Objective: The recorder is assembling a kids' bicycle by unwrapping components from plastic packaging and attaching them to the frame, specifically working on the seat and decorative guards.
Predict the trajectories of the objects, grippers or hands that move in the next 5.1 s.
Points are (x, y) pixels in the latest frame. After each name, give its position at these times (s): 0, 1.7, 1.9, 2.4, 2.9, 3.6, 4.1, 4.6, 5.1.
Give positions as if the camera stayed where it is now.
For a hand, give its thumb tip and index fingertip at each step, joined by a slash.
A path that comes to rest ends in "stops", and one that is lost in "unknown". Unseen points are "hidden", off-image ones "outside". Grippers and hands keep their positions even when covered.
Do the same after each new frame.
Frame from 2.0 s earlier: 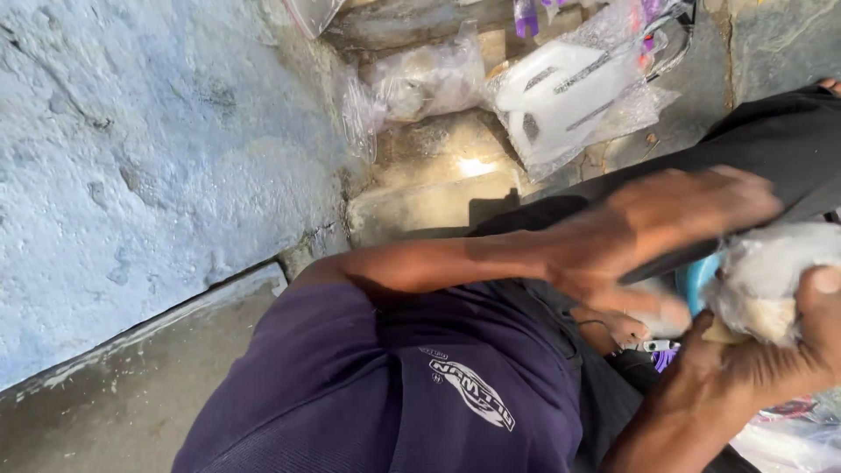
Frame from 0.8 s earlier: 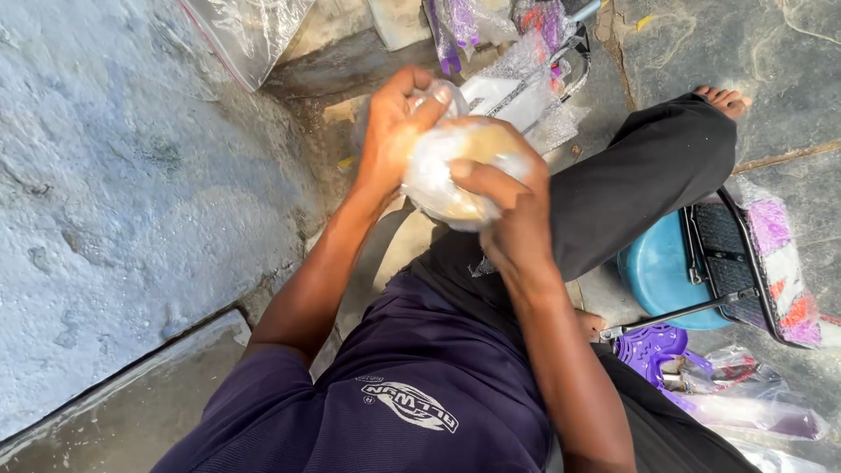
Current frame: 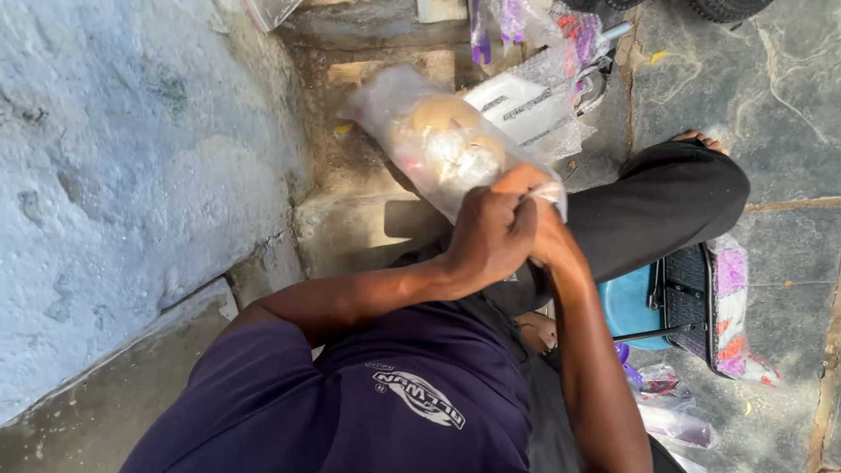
long plastic bag stuffed with wrappers: (440, 142) (619, 250) stops
black carrier rack with bubble-wrapped seat: (716, 305) hidden (801, 396) (795, 402) (779, 397) (773, 400) (790, 384) stops
small clear screw packet: hidden hidden hidden hidden hidden outside outside (768, 450) (759, 442)
right hand: (504, 197)/(500, 193) (574, 409)/(572, 414) (572, 431)/(569, 435) (557, 429)/(552, 436) (572, 424)/(569, 430) outside outside (778, 468)/(776, 463) outside/(787, 468)

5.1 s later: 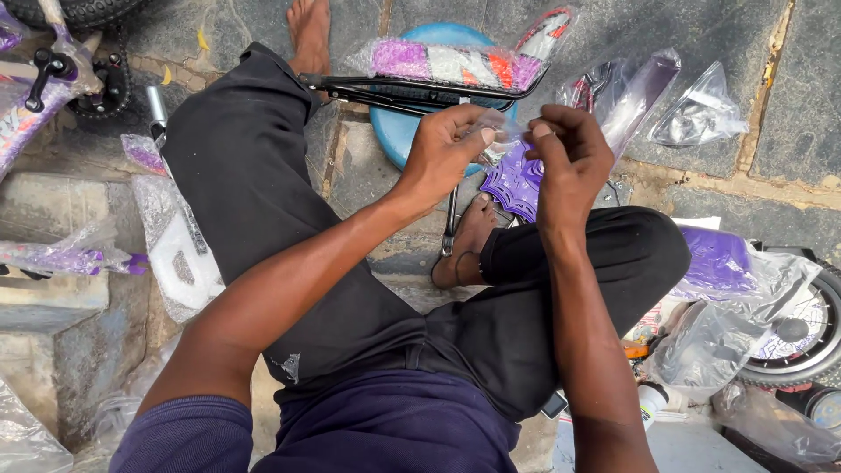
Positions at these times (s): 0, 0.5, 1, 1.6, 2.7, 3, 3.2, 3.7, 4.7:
small clear screw packet: (502, 135) (483, 142) (492, 149) (480, 126) (501, 149) (472, 159) (471, 157) (483, 146) (496, 134)
left hand: (493, 136)/(504, 120) (494, 140)/(493, 102) (495, 145)/(503, 103) (473, 125)/(470, 93) (502, 158)/(497, 153) (484, 115)/(478, 135) (475, 116)/(477, 128) (486, 159)/(488, 116) (480, 120)/(480, 123)
right hand: (543, 129)/(533, 115) (518, 141)/(545, 97) (503, 148)/(506, 112) (588, 124)/(601, 104) (511, 143)/(524, 120) (501, 149)/(506, 139) (474, 168)/(481, 134) (502, 158)/(503, 125) (504, 134)/(507, 126)

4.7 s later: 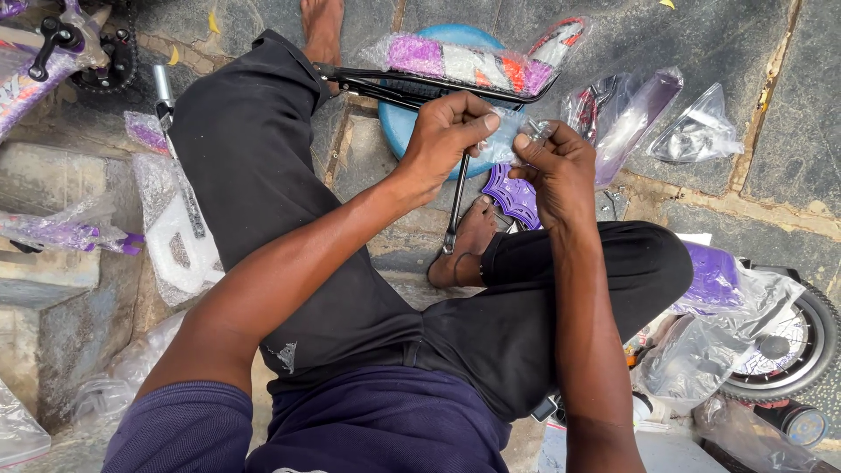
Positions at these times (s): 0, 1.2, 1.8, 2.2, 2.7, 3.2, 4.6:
small clear screw packet: (510, 134) (489, 132) (486, 143) (489, 141) (495, 147) stops
handful of metal screws: hidden (480, 134) (480, 149) (472, 153) (482, 157) (480, 159) (471, 157)
left hand: (495, 118)/(495, 122) (462, 109)/(475, 112) (468, 111)/(487, 122) (461, 110)/(492, 127) (489, 130)/(496, 137) (493, 134)/(498, 136) (482, 124)/(495, 129)
right hand: (518, 134)/(522, 127) (491, 133)/(501, 123) (493, 129)/(500, 135) (494, 131)/(503, 134) (505, 128)/(506, 127) (493, 140)/(500, 133) (506, 139)/(516, 152)

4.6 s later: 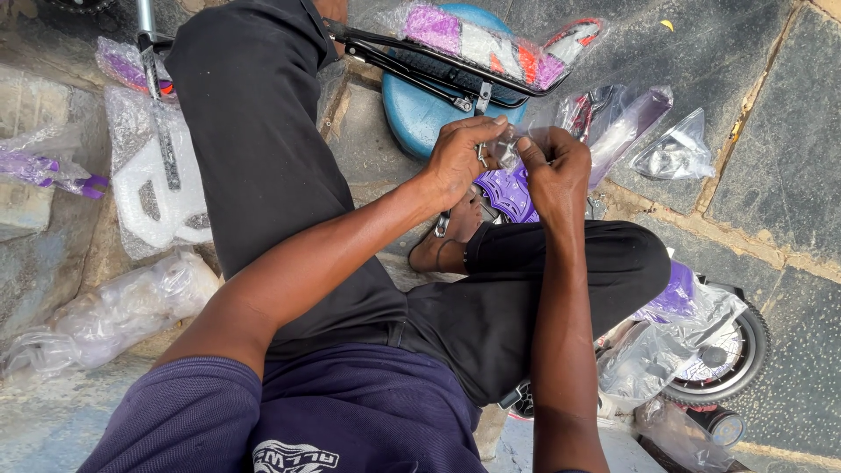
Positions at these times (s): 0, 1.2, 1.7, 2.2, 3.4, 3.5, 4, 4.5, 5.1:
black carrier rack with bubble-wrapped seat: (482, 50) (482, 50) (482, 50) (439, 115) (448, 119) (449, 119) (457, 125) (502, 126) (507, 125)
handful of metal screws: (482, 154) (566, 237) (521, 345) (499, 397) stops
purple bat-shaped guard: (510, 193) (510, 193) (510, 193) (510, 193) (510, 193) (510, 193) (510, 193) (483, 212) (751, 247)
white keypad mobile phone: (515, 414) (515, 414) (515, 414) (515, 414) (492, 437) (487, 445) stops
left hand: (500, 122)/(510, 129) (632, 276)/(655, 245) unknown
right hand: (521, 140)/(528, 155) (577, 211)/(568, 185) (692, 421)/(650, 425) (502, 392)/(503, 386) (513, 411)/(516, 392) (515, 413)/(517, 393) (531, 409)/(530, 397) (513, 249)/(523, 256) (722, 304)/(722, 297)

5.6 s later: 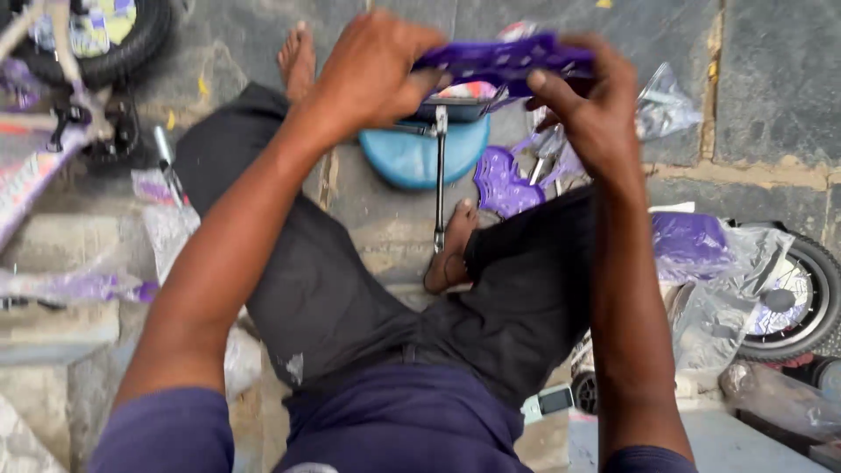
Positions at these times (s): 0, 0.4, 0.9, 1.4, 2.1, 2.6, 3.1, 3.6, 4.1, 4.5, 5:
black carrier rack with bubble-wrapped seat: (440, 100) (405, 91) (405, 93) (408, 94) (418, 98) (418, 98) (415, 103) (413, 102) (402, 117) (392, 97) (416, 87)
purple bat-shaped guard: (506, 59) (430, 32) (425, 44) (419, 50) (430, 51) (409, 67) (404, 76) (403, 71) (385, 101) (355, 85) (382, 126)
left hand: (439, 80)/(437, 62) (376, 103)/(375, 101) (389, 116)/(386, 125) (384, 113)/(382, 120) (383, 98)/(356, 62) (384, 99)/(357, 63) (373, 96)/(358, 60) (372, 95)/(357, 63) (362, 107)/(337, 85) (381, 116)/(373, 105) (345, 107)/(381, 111)
right hand: (530, 82)/(553, 53) (486, 36)/(495, 41) (481, 42)/(488, 45) (472, 49)/(483, 51) (474, 57)/(487, 53) (461, 71)/(469, 63) (453, 76)/(461, 70) (454, 74)/(462, 71) (441, 90)/(445, 46) (409, 69)/(401, 62) (424, 145)/(417, 136)

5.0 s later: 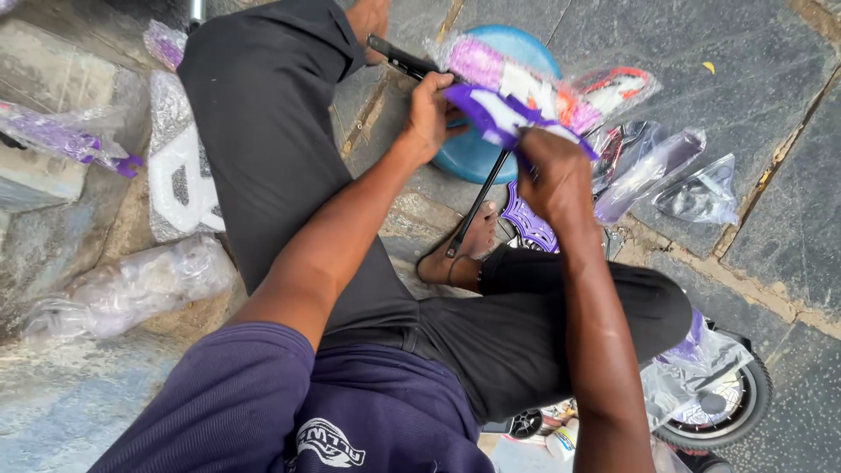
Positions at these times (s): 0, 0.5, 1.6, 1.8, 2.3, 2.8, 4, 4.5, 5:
black carrier rack with bubble-wrapped seat: (519, 85) (512, 116) (519, 124) (520, 127) (521, 128) (520, 126) (514, 129) (517, 130) (513, 137)
purple bat-shaped guard: (513, 121) (491, 179) (488, 207) (485, 205) (488, 206) (486, 202) (487, 206) (492, 214) (495, 213)
left hand: (443, 74)/(470, 92) (485, 134)/(486, 124) (476, 182)/(481, 150) (472, 184)/(478, 159) (489, 167)/(487, 155) (480, 176)/(482, 163) (477, 162)/(482, 151) (477, 166)/(483, 166) (482, 172)/(487, 165)
right hand: (521, 151)/(521, 139) (477, 224)/(475, 210) (506, 177)/(528, 119) (510, 176)/(526, 120) (505, 174)/(530, 118) (499, 175)/(529, 118) (481, 167)/(530, 118) (486, 162)/(535, 117) (541, 184)/(582, 143)

